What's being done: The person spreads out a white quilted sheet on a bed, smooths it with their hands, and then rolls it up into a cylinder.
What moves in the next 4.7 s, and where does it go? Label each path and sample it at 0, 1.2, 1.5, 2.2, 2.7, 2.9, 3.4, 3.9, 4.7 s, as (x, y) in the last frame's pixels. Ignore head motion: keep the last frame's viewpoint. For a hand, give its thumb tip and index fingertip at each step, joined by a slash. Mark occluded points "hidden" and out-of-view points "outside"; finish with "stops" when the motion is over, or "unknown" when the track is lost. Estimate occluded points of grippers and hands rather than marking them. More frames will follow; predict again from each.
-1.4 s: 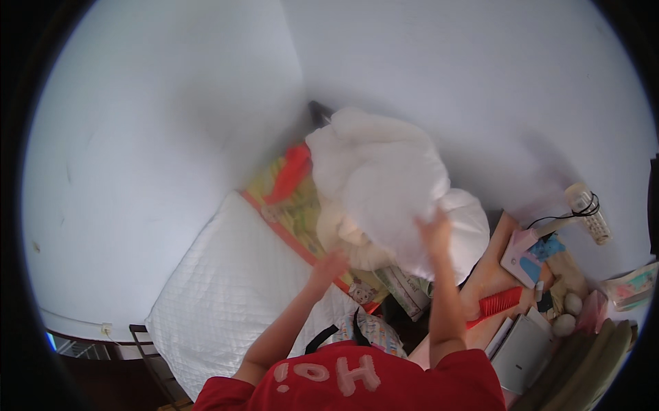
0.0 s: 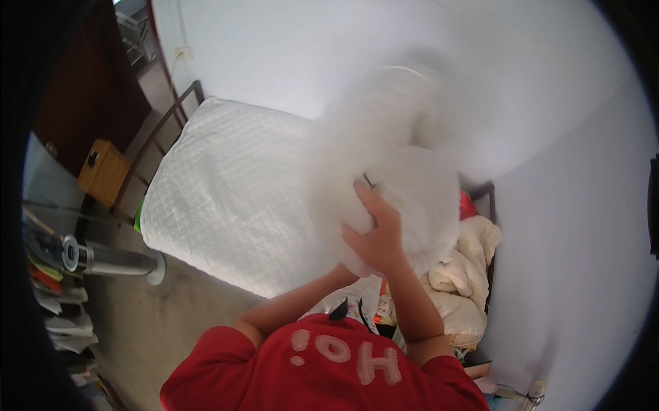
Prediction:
white duvet with gray piping: (386, 170) (263, 201) (271, 209) (267, 226) (263, 223) (279, 229) (265, 235) (286, 33) (268, 189)
left hand: (380, 259)/(382, 240) (259, 224)/(262, 222) (255, 235)/(257, 238) (233, 265)/(225, 259) (277, 205)/(258, 200) (280, 222)/(262, 224) (241, 217)/(241, 225) outside (232, 255)/(223, 252)
right hand: (346, 225)/(356, 185) (283, 263)/(287, 221) (292, 263)/(286, 246) (318, 252)/(329, 254) (316, 269)/(317, 264) (341, 289)/(337, 290) (347, 249)/(346, 257) (475, 100)/(474, 99) (336, 277)/(336, 277)

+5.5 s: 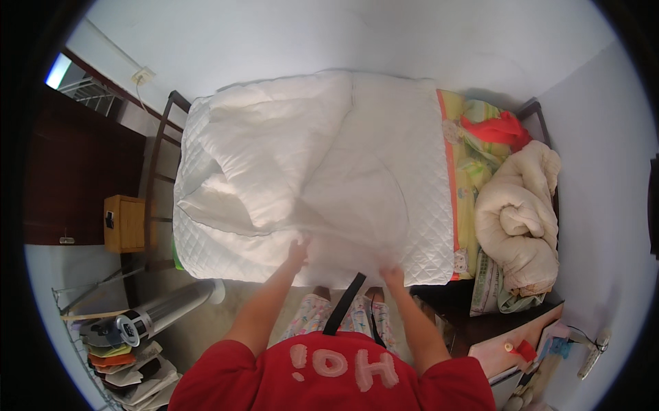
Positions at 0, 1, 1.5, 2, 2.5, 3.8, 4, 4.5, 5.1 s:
white duvet with gray piping: (304, 170) (297, 170) (341, 135) (327, 170) (335, 184) (296, 188) (289, 191) (266, 198) (267, 189)
left hand: (306, 245)/(297, 242) (270, 232)/(285, 232) (233, 230)/(238, 218) (277, 251)/(279, 248) (289, 263)/(289, 267) (252, 249)/(257, 245) (227, 242)/(223, 235) (250, 288)/(250, 289) (216, 250)/(227, 254)
right hand: (377, 268)/(380, 267) (396, 231)/(400, 226) (459, 220)/(457, 205) (420, 243)/(419, 241) (423, 283)/(425, 281) (326, 275)/(323, 270) (325, 281)/(320, 276) (295, 251)/(295, 246) (234, 202)/(232, 185)

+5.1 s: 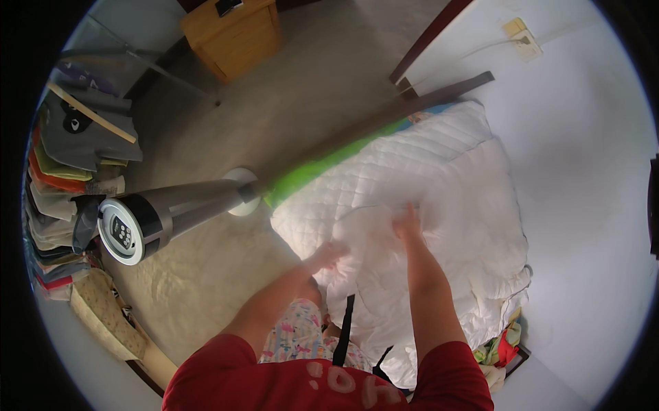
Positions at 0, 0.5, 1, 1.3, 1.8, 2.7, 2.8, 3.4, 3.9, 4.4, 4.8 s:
white duvet with gray piping: (422, 247) (414, 256) (400, 251) (407, 244) (426, 233) (441, 221) (441, 217) (451, 213) (445, 204) (440, 209) (440, 211)
left hand: (348, 248)/(340, 248) (316, 240)/(298, 234) (286, 236)/(269, 234) (310, 219)/(305, 206) (402, 157)/(410, 144) (388, 160)/(398, 142) (388, 159)/(398, 141) (385, 162)/(394, 144) (387, 164)/(396, 146) (391, 159)/(399, 143) (394, 155)/(401, 138)
right hand: (396, 219)/(409, 204) (404, 197)/(411, 186) (393, 187)/(401, 175) (420, 217)/(426, 218) (387, 231)/(404, 230) (398, 227)/(403, 227) (434, 191)/(438, 193) (495, 147)/(497, 150) (465, 125)/(466, 123) (399, 216)/(412, 210) (399, 212)/(414, 206)

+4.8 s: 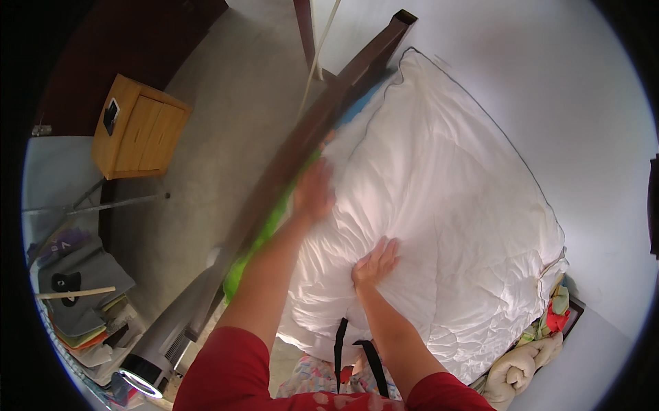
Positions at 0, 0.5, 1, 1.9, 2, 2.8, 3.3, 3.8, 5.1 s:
white duvet with gray piping: (422, 226) (422, 244) (416, 235) (397, 237) (402, 243) (405, 257) (426, 288) (452, 308) (477, 287)
left hand: (330, 192)/(329, 166) (336, 231)/(323, 220) (294, 205)/(284, 204) (249, 283)/(246, 285) (247, 282)/(245, 284) (343, 314)/(343, 305) (342, 304)/(348, 299) (380, 315)/(386, 309) (434, 327)/(447, 318)
right hand: (368, 253)/(384, 238) (370, 247)/(384, 232) (381, 284)/(395, 270) (381, 284)/(397, 271) (381, 284)/(398, 271) (372, 281)/(389, 268) (386, 340)/(394, 334) (433, 375)/(429, 376) (497, 316)/(506, 311)

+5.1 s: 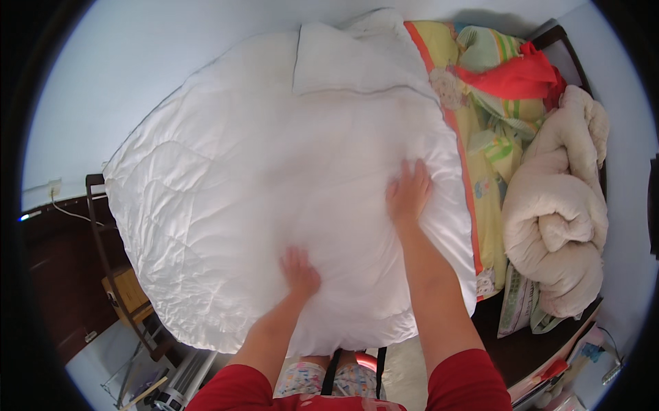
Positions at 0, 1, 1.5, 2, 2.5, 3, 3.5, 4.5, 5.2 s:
white duvet with gray piping: (299, 190) (314, 142) (322, 154) (325, 185) (355, 217) (364, 231) (348, 218) (340, 235) (312, 229)
white quilted mattress pad: (391, 46) hidden hidden hidden hidden hidden hidden (442, 260) (416, 244)
left hand: (309, 269)/(302, 251) (411, 79)/(411, 55) (382, 203)/(384, 179) (363, 248)/(368, 227) (358, 238)/(365, 219) (355, 231)/(363, 213) (392, 276)/(399, 260) (425, 301)/(424, 295) (415, 287)/(412, 283)
right hand: (396, 183)/(405, 162) (393, 195)/(403, 173) (393, 192)/(401, 172) (389, 184)/(399, 166) (445, 281)/(463, 271) (451, 313)/(458, 310) (449, 304)/(461, 298) (440, 309)/(446, 304) (423, 310)/(437, 302)

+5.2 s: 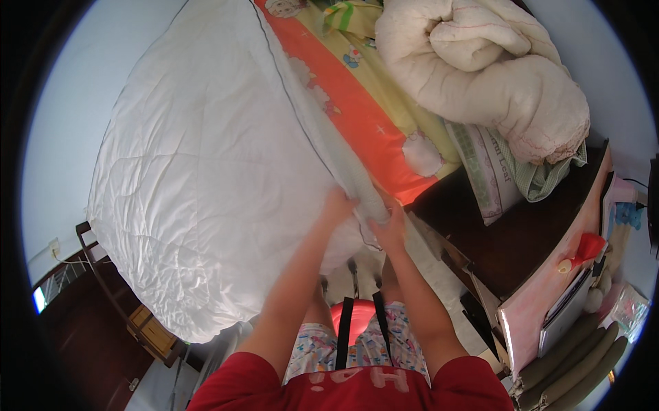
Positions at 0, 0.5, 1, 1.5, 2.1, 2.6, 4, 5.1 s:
white duvet with gray piping: (216, 170) (215, 172) (213, 183) (203, 187) (198, 182) (195, 180) (196, 155) (191, 153)
white quilted mattress pad: (329, 149) (321, 141) (296, 135) (284, 124) (294, 118) (289, 107) (298, 119) (294, 113)
left hand: (355, 197)/(351, 194) (369, 207)/(360, 209) (348, 212)/(350, 202) (355, 221)/(348, 223) (367, 218)/(358, 228) (321, 199)/(323, 206) (272, 100)/(278, 102) (283, 97)/(290, 95)
right hand: (372, 219)/(386, 206) (367, 230)/(377, 220) (348, 199)/(351, 190) (328, 187)/(328, 182) (329, 191)/(332, 181) (335, 197)/(339, 192) (338, 207)/(343, 203) (244, 63)/(248, 45)

